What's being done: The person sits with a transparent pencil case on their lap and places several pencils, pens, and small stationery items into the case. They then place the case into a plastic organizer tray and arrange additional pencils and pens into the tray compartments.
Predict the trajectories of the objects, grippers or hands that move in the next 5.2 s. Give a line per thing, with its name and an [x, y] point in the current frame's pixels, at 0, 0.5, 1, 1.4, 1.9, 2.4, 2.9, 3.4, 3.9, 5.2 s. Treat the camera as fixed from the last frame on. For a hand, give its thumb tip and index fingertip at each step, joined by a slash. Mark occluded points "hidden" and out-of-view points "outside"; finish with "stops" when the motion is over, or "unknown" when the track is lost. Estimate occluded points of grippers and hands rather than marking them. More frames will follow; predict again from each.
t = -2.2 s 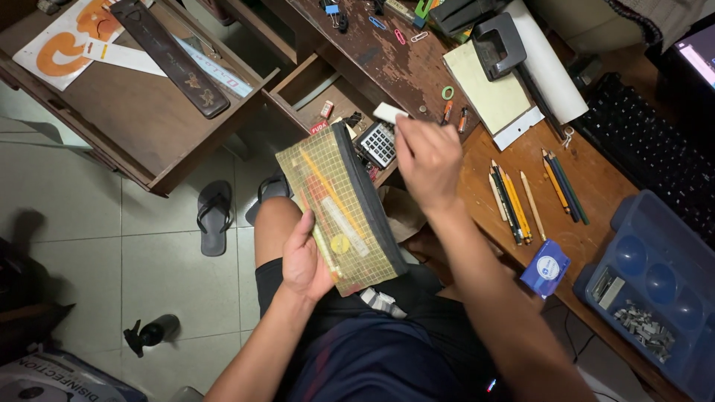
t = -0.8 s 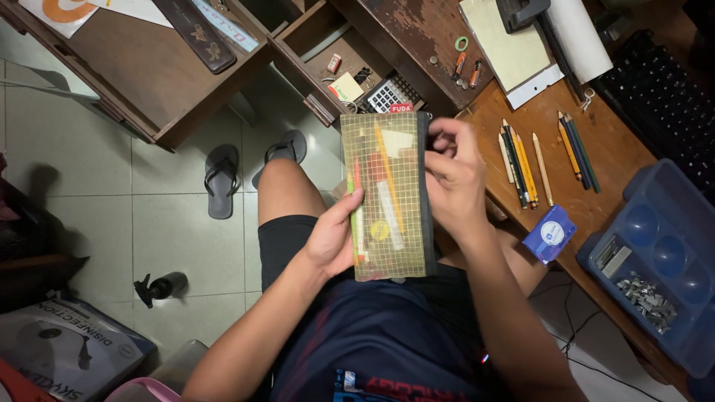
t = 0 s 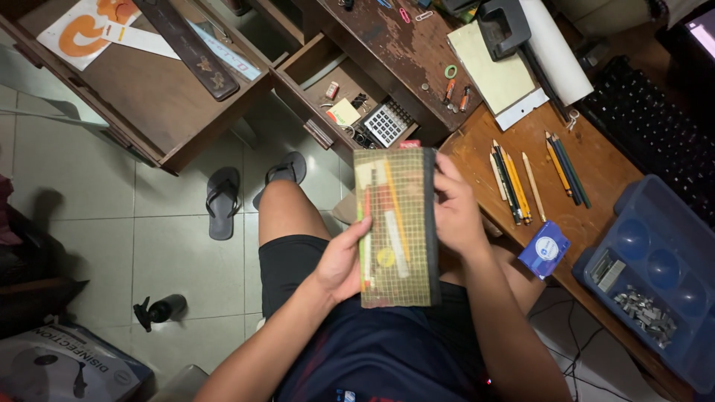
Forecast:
yellow mesh pencil case: [397, 227] [389, 221] [390, 218] [387, 221] [381, 217] [382, 219] [371, 214] [359, 221] [349, 220] [388, 280]
white eraser: [371, 173] [365, 170] [363, 165] [360, 166] [353, 164] [352, 166] [349, 164] [334, 177] [323, 177] hidden
small green tape ring: [450, 71] [450, 71] [450, 71] [450, 71] [451, 71] [459, 65] [465, 169] [435, 214] hidden hidden
left hand: [376, 219]/[393, 205] [384, 221]/[387, 206] [388, 216]/[387, 200] [380, 225]/[385, 196] [374, 224]/[380, 201] [374, 225]/[381, 201] [367, 224]/[370, 205] [355, 231]/[358, 211] [344, 233]/[347, 212] [397, 208]/[400, 194]
right hand: [400, 190]/[399, 176] [427, 156]/[424, 138] [435, 144]/[430, 139] [467, 67]/[463, 58] [452, 64]/[456, 62] [465, 60]/[469, 64] [468, 171]/[473, 169] [438, 215]/[440, 216] [432, 211]/[437, 203] [393, 252]/[391, 259]

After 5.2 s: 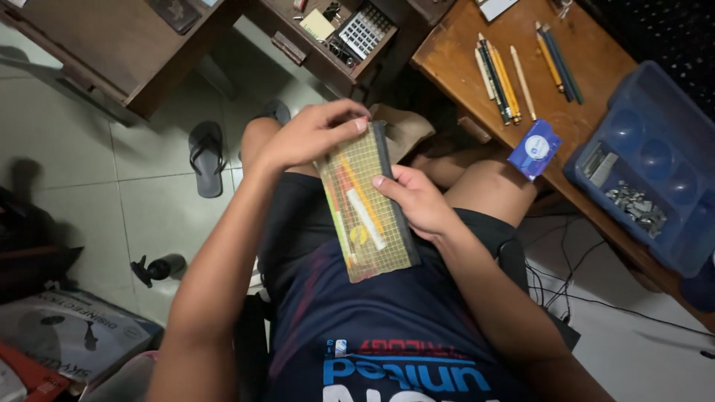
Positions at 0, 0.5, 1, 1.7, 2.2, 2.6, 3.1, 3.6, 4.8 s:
yellow mesh pencil case: [366, 203] [369, 207] [367, 210] [369, 213] [366, 208] [354, 187] [353, 170] [382, 154] [468, 51]
left hand: [367, 126]/[372, 114] [379, 137]/[383, 141] [376, 138]/[378, 146] [377, 135]/[380, 146] [367, 133]/[370, 141] [335, 119]/[339, 123] [319, 105]/[326, 109] [326, 93]/[335, 93] [463, 52]/[459, 38]
right hand: [369, 175]/[368, 183] [399, 135]/[391, 117] [390, 136]/[387, 126] [390, 139]/[390, 135] [382, 158]/[381, 157] [398, 200]/[399, 202] [427, 193]/[420, 192] [411, 190]/[408, 181] [458, 131]/[456, 111]

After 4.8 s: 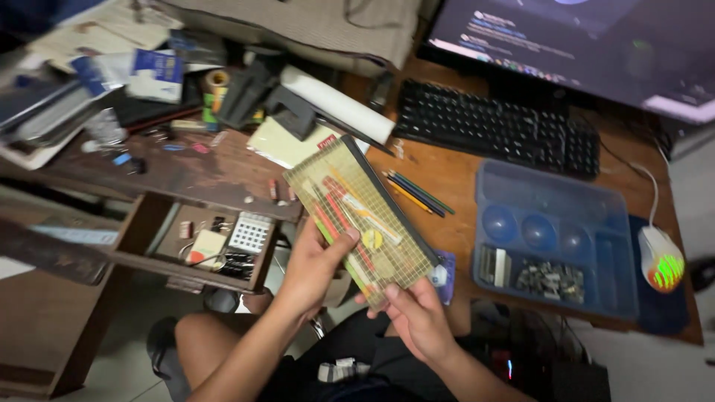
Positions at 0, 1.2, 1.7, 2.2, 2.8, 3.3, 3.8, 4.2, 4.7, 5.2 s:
yellow mesh pencil case: [361, 221] [569, 204] [570, 224] [556, 228] [560, 222] [560, 222] [560, 222] [560, 222] [558, 226] [556, 219]
left hand: [355, 231]/[349, 214] [563, 208]/[569, 201] [570, 221]/[575, 225] [566, 224]/[560, 218] [528, 204]/[536, 192] [381, 311]/[387, 294] [398, 345]/[405, 327] [435, 327]/[442, 310] [529, 247]/[532, 216] [534, 220]/[526, 226]
right hand: [389, 287]/[380, 264] [477, 333]/[460, 320] [475, 336]/[461, 326] [487, 332]/[466, 324] [483, 347]/[464, 334] [484, 329]/[473, 310] [533, 323]/[524, 310] [591, 318]/[585, 308] [598, 248]/[614, 227] [603, 242]/[603, 233]

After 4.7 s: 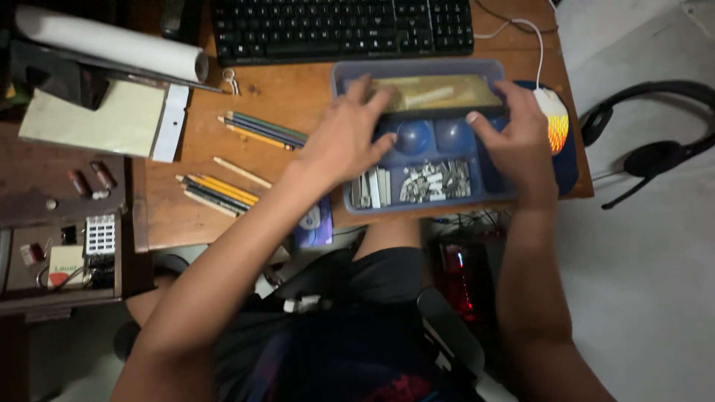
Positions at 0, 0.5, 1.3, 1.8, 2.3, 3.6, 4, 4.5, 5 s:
yellow mesh pencil case: [436, 96] [441, 86] [257, 91] [118, 131] [93, 137] [83, 153] stops
natural wood pencil: [246, 173] [246, 173] [246, 173] [246, 173] [246, 173] [293, 113] [408, 99] [407, 117] [403, 126]
left hand: [393, 137]/[394, 94] [404, 97]/[397, 107] [164, 127]/[168, 109] [15, 178]/[18, 159] outside [223, 290]/[234, 282] [261, 270]/[270, 264] [289, 235]/[294, 230] [281, 221]/[287, 213]
right hand: [476, 115]/[495, 82] [490, 103]/[491, 92] [311, 113]/[311, 97] [163, 152]/[161, 136] [218, 142]/[213, 130] [315, 116]/[319, 117] [420, 98]/[420, 96] [415, 117]/[414, 117] [411, 128]/[409, 130]

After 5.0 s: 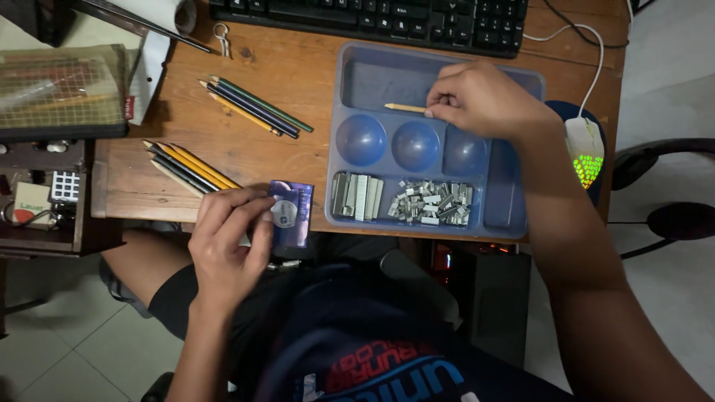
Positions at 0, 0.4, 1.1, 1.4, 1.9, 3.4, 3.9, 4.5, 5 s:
natural wood pencil: [422, 109] [424, 107] [406, 114] stops
short yellow pencil: [209, 168] [209, 168] [209, 168] [209, 168] [199, 161] [432, 111] hidden hidden hidden
left hand: [265, 210]/[273, 201] [251, 202]/[262, 195] [184, 204]/[180, 194] [184, 203]/[184, 194] [179, 202]/[182, 194] [187, 204]/[191, 197] [188, 202]/[192, 193] [183, 201]/[187, 195] [184, 203]/[187, 196]
right hand: [432, 111]/[430, 112] [433, 99]/[435, 90] [248, 179]/[253, 173] [249, 167]/[259, 165] [248, 163]/[260, 160] [449, 108]/[446, 107] [404, 101]/[403, 92] [243, 186]/[252, 177] [250, 169]/[259, 164]

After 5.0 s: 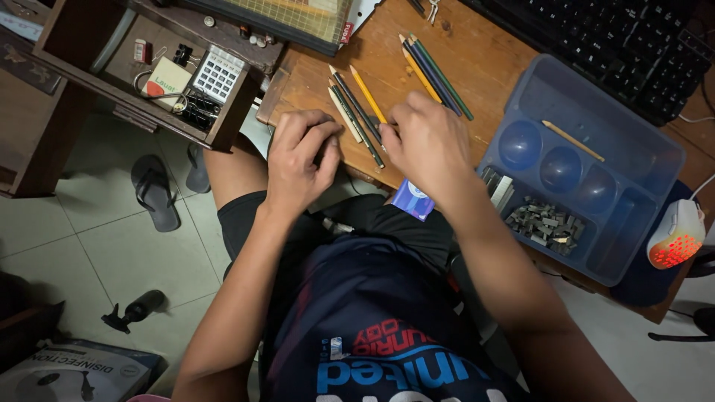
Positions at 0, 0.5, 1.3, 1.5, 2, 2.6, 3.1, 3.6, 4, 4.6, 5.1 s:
long yellow pencil: [373, 105] [407, 111] [590, 145] [585, 147] [578, 149] [581, 143] stops
black pencil with eraser tip: [357, 108] [357, 108] [357, 108] [357, 108] [357, 108] [357, 108] [354, 111] [379, 112] [554, 113] [586, 141] [590, 141]
right hand: [389, 129]/[398, 128] [427, 130]/[433, 129] [607, 156]/[609, 151] [610, 157]/[603, 153] [608, 153]/[600, 151] [483, 126]/[484, 128] [377, 139]/[386, 134] [407, 135]/[411, 135] [573, 134]/[572, 132] [611, 152]/[607, 147] [620, 146]/[617, 136]

